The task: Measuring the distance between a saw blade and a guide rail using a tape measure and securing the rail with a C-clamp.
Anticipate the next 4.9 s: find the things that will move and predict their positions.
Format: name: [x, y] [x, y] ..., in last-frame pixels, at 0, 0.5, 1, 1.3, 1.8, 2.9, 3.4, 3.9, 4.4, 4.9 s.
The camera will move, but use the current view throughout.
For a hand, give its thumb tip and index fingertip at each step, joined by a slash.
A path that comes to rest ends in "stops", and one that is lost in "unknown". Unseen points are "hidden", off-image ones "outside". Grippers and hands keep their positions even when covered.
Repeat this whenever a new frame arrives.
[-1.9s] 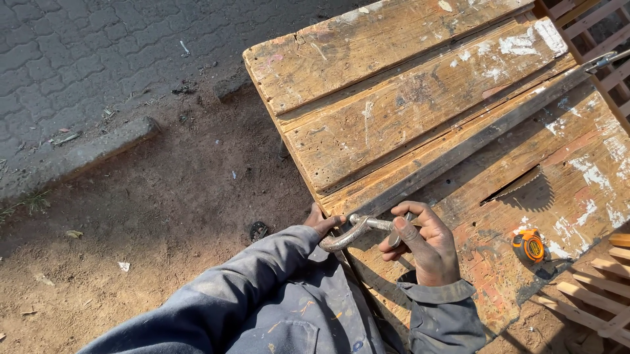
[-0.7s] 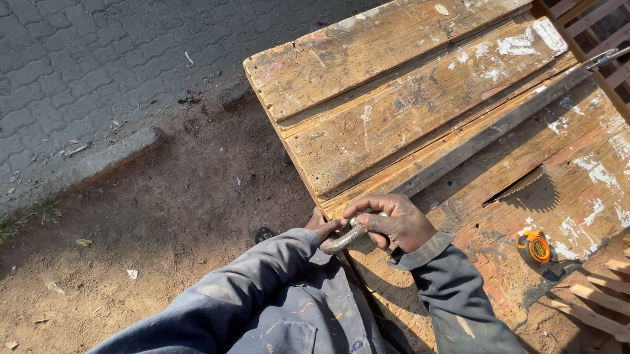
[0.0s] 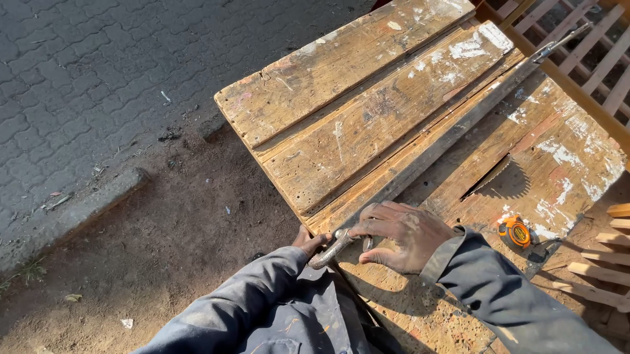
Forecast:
metal C-clamp: [333, 249] [331, 251] [329, 249] [324, 252] [331, 247] [332, 244] [333, 241] [347, 231] stops
left hand: [332, 236]/[314, 232] [328, 235]/[309, 228] [336, 259]/[334, 226] [324, 264]/[333, 238] [326, 262]/[336, 235] [324, 260]/[338, 229] [342, 259]/[342, 230] [350, 242]/[341, 237] [349, 238]/[342, 230] [340, 245]/[347, 226]
right hand: [358, 256]/[355, 235] [344, 236]/[355, 232] [330, 240]/[328, 243] [335, 248]/[324, 259] [335, 234]/[328, 231] [337, 222]/[333, 217] [334, 214]/[327, 205] [338, 207]/[337, 198] [349, 203]/[353, 197] [357, 203]/[358, 197]

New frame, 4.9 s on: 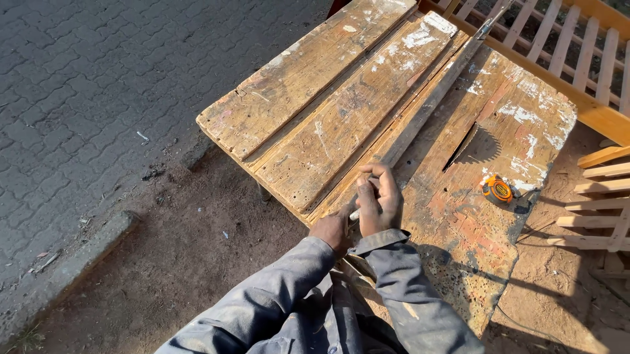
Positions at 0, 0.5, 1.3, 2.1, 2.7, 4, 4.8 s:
metal C-clamp: [354, 214] [340, 232] [333, 233] [331, 237] [342, 226] [342, 228] [347, 220]
left hand: [348, 232]/[350, 214] [330, 257]/[341, 216] [333, 251]/[333, 215] [336, 254]/[326, 245] [339, 247]/[345, 224] [335, 252]/[345, 220] [358, 235]/[356, 222]
right hand: [359, 180]/[358, 175] [352, 236]/[358, 214] [338, 208]/[348, 217] [345, 224]/[338, 236] [338, 204]/[334, 204] [345, 190]/[345, 181] [504, 212]/[520, 201]

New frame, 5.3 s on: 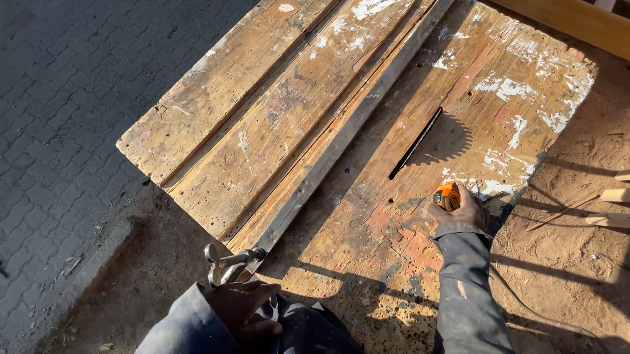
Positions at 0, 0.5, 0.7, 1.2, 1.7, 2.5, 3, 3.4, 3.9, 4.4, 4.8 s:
metal C-clamp: [222, 265] [222, 265] [222, 265] [222, 265] [222, 265] [248, 260] stops
orange and black tape measure: [448, 198] [337, 265] [337, 272] [429, 296] [480, 249] [459, 194] stops
left hand: [278, 327]/[282, 292] [332, 255]/[329, 261] [325, 263]/[307, 262] [315, 232]/[299, 233] [291, 320]/[308, 300] [271, 243]/[264, 237] [273, 245]/[264, 238] stops
right hand: [429, 204]/[459, 185] [336, 269]/[343, 247] [331, 280]/[335, 247] [424, 295]/[429, 274] [468, 233]/[467, 237] [447, 183]/[449, 190] [448, 187]/[451, 187] [445, 182]/[451, 188] [443, 185]/[451, 186] [442, 185]/[451, 186] [440, 186]/[447, 189]

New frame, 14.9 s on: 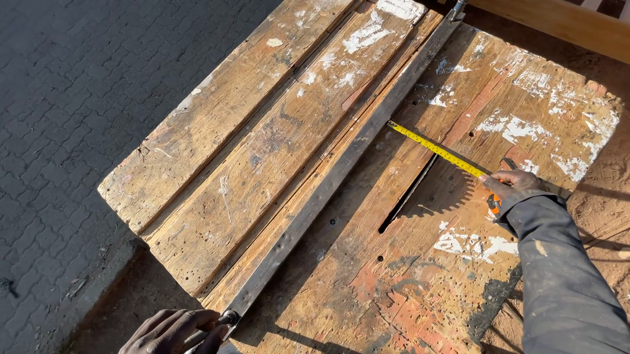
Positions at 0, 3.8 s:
metal C-clamp: [205, 334] [199, 348]

